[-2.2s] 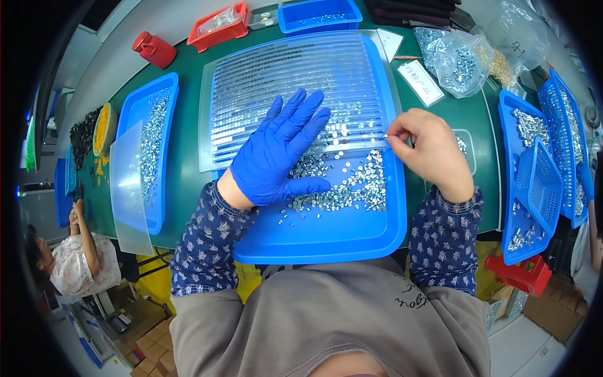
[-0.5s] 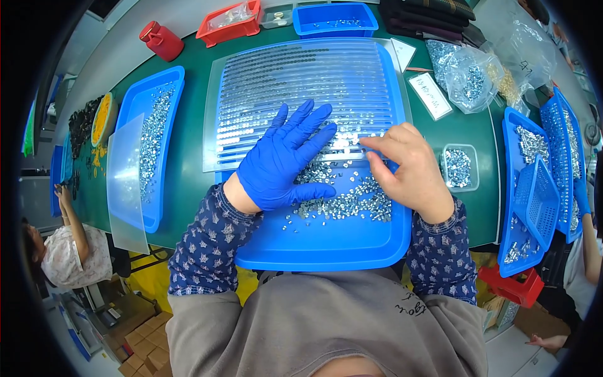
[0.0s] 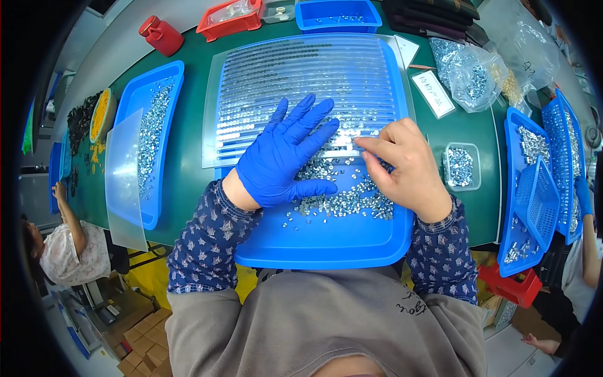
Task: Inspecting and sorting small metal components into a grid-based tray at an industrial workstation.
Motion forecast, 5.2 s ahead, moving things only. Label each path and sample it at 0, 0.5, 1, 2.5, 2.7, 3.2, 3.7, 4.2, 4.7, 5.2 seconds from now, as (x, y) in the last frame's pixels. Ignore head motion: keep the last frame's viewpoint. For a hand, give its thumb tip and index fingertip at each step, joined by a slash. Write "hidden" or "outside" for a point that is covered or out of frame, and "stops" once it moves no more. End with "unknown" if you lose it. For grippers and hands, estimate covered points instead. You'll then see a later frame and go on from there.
right hand: (372, 154)/(363, 143) (373, 164)/(364, 152) (366, 160)/(359, 145) (393, 133)/(393, 115) stops

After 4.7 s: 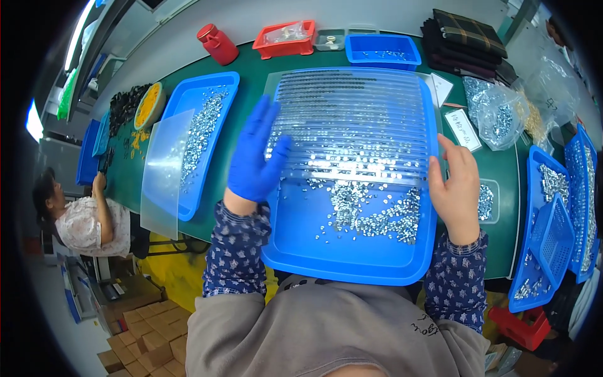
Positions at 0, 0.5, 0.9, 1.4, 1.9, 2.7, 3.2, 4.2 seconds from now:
translucent grooved plastic sorting tray: (349, 123) (352, 120) (357, 115) (355, 118) (360, 114) (352, 113) stops
left hand: (293, 145)/(283, 107) (259, 134)/(255, 124) (262, 134)/(260, 125) (263, 132)/(260, 122) (283, 182)/(279, 157) (372, 207)/(369, 191) (375, 204)/(369, 194) (380, 183)/(407, 137)
right hand: (437, 158)/(441, 138) (440, 151)/(454, 131) (466, 153)/(474, 121) (457, 141)/(464, 120) (450, 138)/(433, 129) (444, 136)/(433, 126) (432, 142)/(442, 134) (430, 152)/(439, 148)

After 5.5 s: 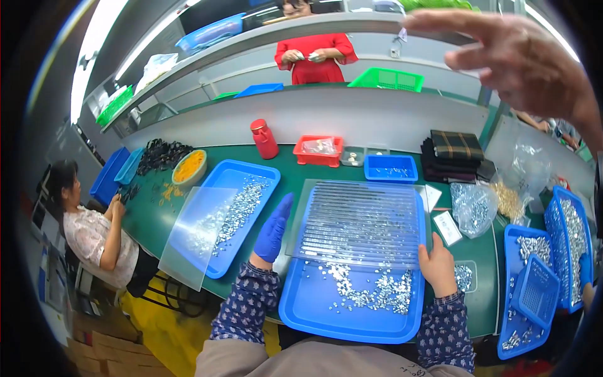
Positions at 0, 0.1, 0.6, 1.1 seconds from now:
left hand: (286, 219)/(291, 197) (272, 212)/(279, 200) (291, 218)/(291, 209) (291, 217)/(294, 209)

